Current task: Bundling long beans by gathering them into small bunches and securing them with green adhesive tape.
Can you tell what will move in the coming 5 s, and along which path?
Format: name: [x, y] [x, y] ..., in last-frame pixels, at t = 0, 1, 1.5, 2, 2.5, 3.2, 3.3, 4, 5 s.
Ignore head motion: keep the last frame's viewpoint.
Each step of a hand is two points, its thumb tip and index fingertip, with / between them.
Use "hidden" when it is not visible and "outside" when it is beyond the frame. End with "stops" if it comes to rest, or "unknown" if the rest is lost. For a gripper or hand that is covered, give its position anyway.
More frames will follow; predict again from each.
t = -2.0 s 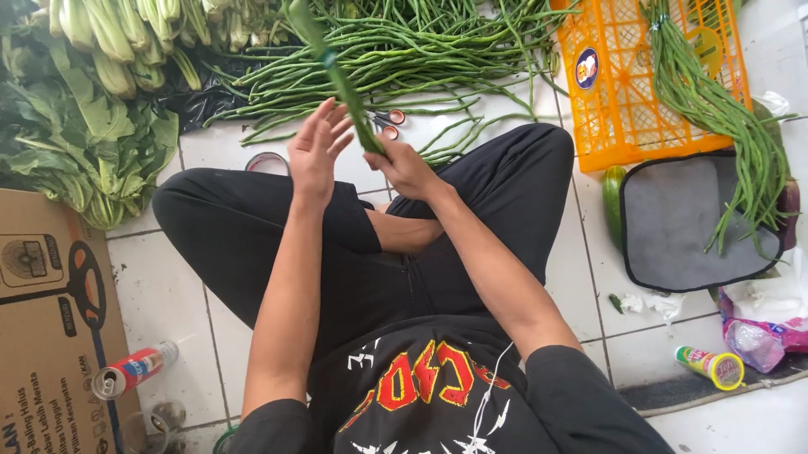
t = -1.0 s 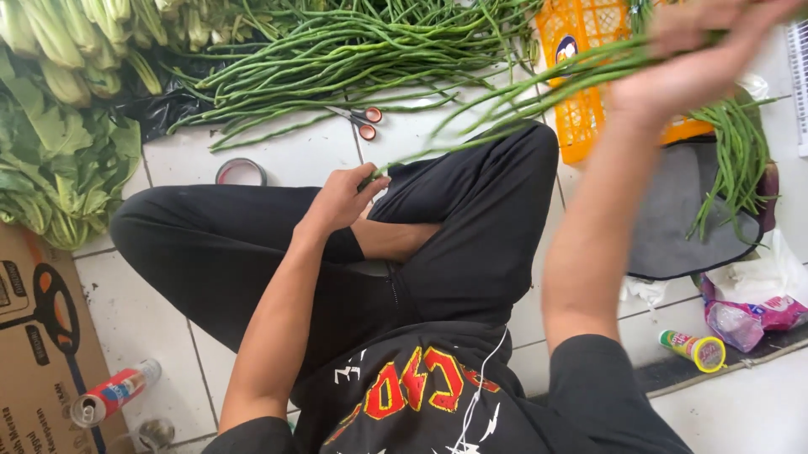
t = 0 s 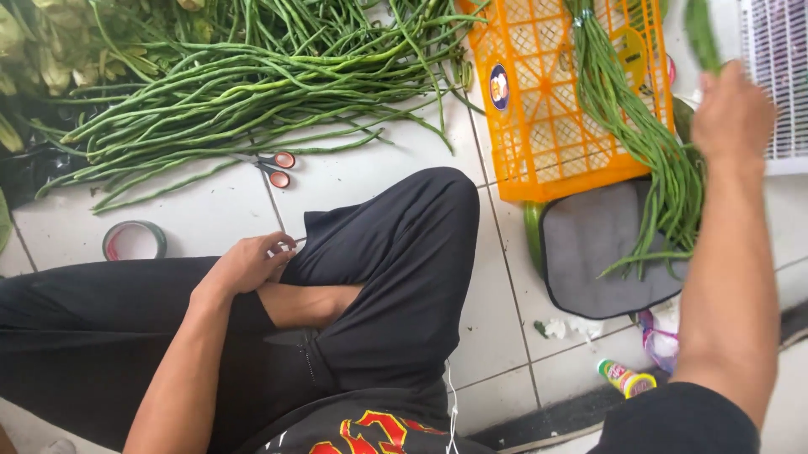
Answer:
long bean bundle tied with green tape: [710, 57] [657, 112] [668, 110] [633, 102] stops
scissors with red and black handles: [265, 164] [265, 164] [265, 164] [265, 164] [265, 164] [265, 164] [265, 164] [255, 203] [233, 221]
left hand: [287, 255]/[291, 249] [294, 258]/[299, 247] [295, 254]/[302, 243] [293, 252]/[298, 244] [292, 248]/[293, 239] [290, 249]/[290, 236] [283, 246]/[283, 230] [292, 234]/[290, 222] [287, 218]/[289, 205]
right hand: [716, 69]/[729, 85] [674, 189]/[739, 118] [717, 190]/[771, 145] [660, 202]/[662, 206] [560, 83]/[584, 66] [510, 69]/[512, 64] [460, 84]/[458, 78] [290, 203]/[284, 179] [260, 122]/[252, 106]

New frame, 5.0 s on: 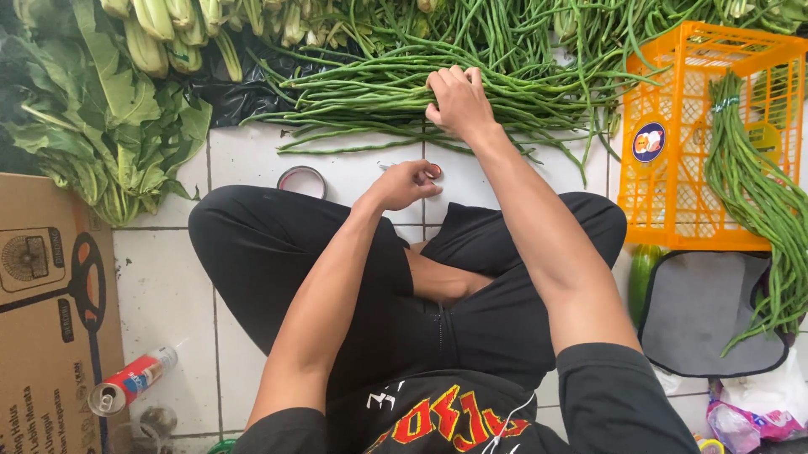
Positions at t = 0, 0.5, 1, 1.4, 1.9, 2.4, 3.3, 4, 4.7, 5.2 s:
small untied bunch of long beans: [454, 91] [452, 80] [453, 119] [452, 100] [460, 80] [454, 110] [447, 172] [444, 173] [435, 186] [434, 190]
left hand: [434, 191]/[434, 180] [426, 146]/[431, 136] [368, 86]/[386, 104] [334, 73]/[358, 87] [313, 69]/[338, 79] [374, 71]/[393, 87] [429, 130]/[444, 123] [407, 142]/[423, 107] [374, 122]/[392, 100] [365, 118]/[395, 96]
right hand: [432, 103]/[433, 88] [444, 79]/[447, 73] [457, 135]/[460, 113] [527, 116]/[517, 100] [552, 72]/[557, 73] [438, 119]/[438, 69] [473, 181]/[486, 116] [436, 182]/[439, 169] [441, 171]/[434, 167] [430, 180]/[423, 175]

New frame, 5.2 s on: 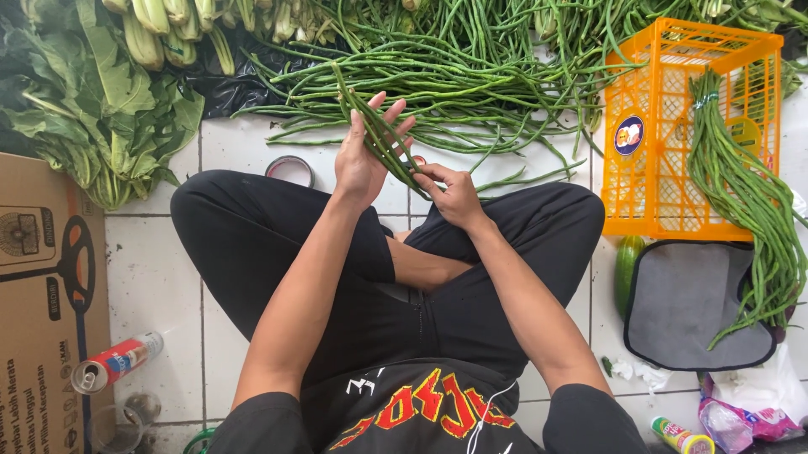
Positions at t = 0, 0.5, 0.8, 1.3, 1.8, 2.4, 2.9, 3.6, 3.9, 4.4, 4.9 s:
small untied bunch of long beans: [420, 184] [419, 185] [420, 186] [419, 186] [419, 189] [421, 180] [422, 185] [411, 183] [411, 188] [432, 166] [415, 179]
left hand: [351, 112]/[381, 92] [357, 112]/[373, 90] [356, 112]/[373, 91] [366, 114]/[385, 95] [374, 118]/[392, 100] [350, 112]/[371, 109] [372, 115]/[384, 115] [365, 120]/[381, 130] [349, 121]/[369, 130] [327, 117]/[331, 138] [347, 116]/[357, 122]
right hand: [416, 174]/[410, 170] [413, 180]/[412, 175] [412, 178]/[412, 171] [410, 184]/[413, 176] [404, 195]/[419, 190] [408, 187]/[409, 172] [410, 179]/[410, 168] [397, 167]/[391, 160] [384, 193]/[389, 160] [474, 177]/[475, 169] [420, 125]/[408, 93]

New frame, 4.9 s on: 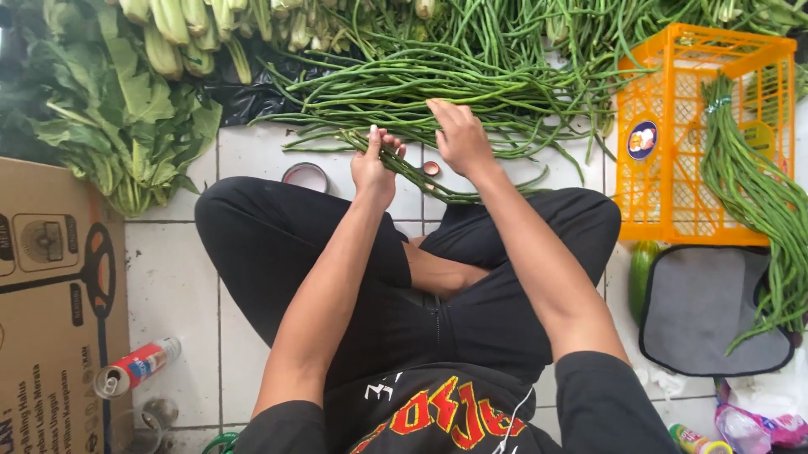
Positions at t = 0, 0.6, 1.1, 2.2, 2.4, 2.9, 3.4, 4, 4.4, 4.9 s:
small untied bunch of long beans: [436, 188] [437, 191] [444, 171] [441, 166] [441, 172] [463, 156] [448, 169] [453, 173] [454, 177] [454, 187]
left hand: [370, 127]/[379, 132] [371, 128]/[387, 124] [355, 122]/[370, 116] [348, 117]/[363, 114] [373, 115]/[391, 112] [373, 119]/[390, 107] [402, 125]/[417, 110] [412, 136]/[425, 123] [422, 150]/[425, 150] [407, 160]/[421, 163]
right hand: [440, 134]/[429, 104] [427, 142]/[426, 137] [469, 181]/[472, 175] [569, 175]/[590, 154] [487, 199]/[499, 123] [491, 185]/[502, 176] [424, 181]/[433, 162] [429, 167]/[430, 162] [440, 169]/[438, 165] [436, 184]/[439, 177]

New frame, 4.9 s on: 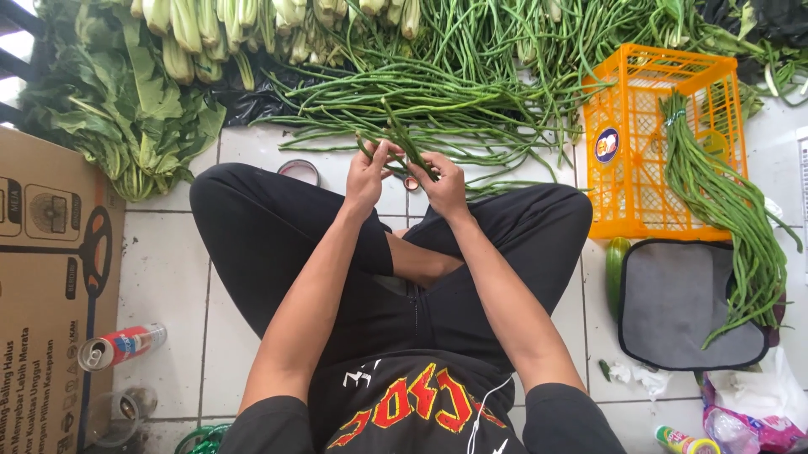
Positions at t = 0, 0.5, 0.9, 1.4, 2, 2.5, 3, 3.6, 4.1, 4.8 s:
small untied bunch of long beans: [425, 169] [425, 173] [424, 174] [419, 181] [419, 178] [418, 176] [426, 181] [453, 167] [448, 179] [462, 166]
left hand: [383, 144]/[396, 148] [395, 152]/[404, 143] [392, 152]/[400, 147] [374, 138]/[386, 154] [381, 142]/[397, 140] [371, 135]/[385, 144] [343, 127]/[355, 165] [346, 127]/[369, 151] [380, 138]/[389, 173] [377, 136]/[388, 171]
right hand: [409, 165]/[412, 159] [406, 170]/[412, 164] [406, 169]/[410, 161] [406, 167]/[411, 157] [402, 167]/[407, 160] [395, 178]/[401, 156] [424, 188]/[427, 185] [497, 177]/[500, 171] [401, 208]/[404, 159] [492, 166]/[494, 163]

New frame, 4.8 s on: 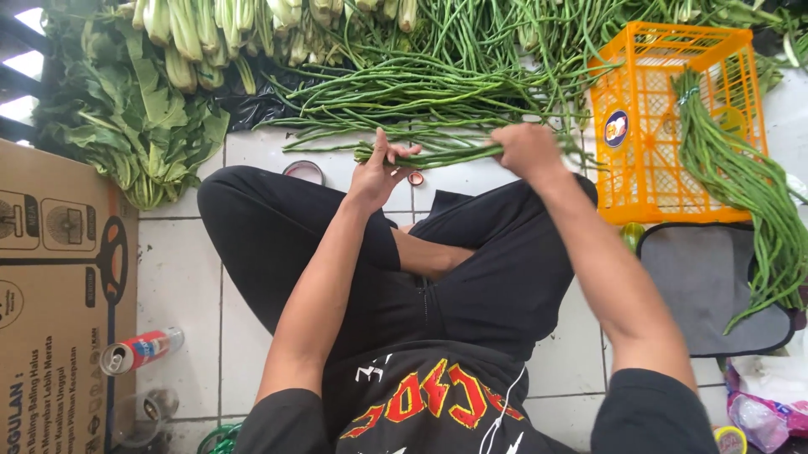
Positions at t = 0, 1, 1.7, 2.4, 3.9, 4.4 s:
small untied bunch of long beans: [465, 154] [450, 179] [456, 180] [462, 178] [448, 169] [447, 170]
left hand: [376, 128]/[390, 163] [352, 129]/[366, 151] [345, 139]/[344, 149] [355, 153]/[352, 152] [380, 173]/[385, 160] [346, 154]/[328, 136]
right hand: [497, 153]/[499, 149] [405, 188]/[403, 172] [406, 194]/[405, 178] [415, 198]/[405, 171] [457, 174]/[453, 157] [432, 204]/[448, 206]

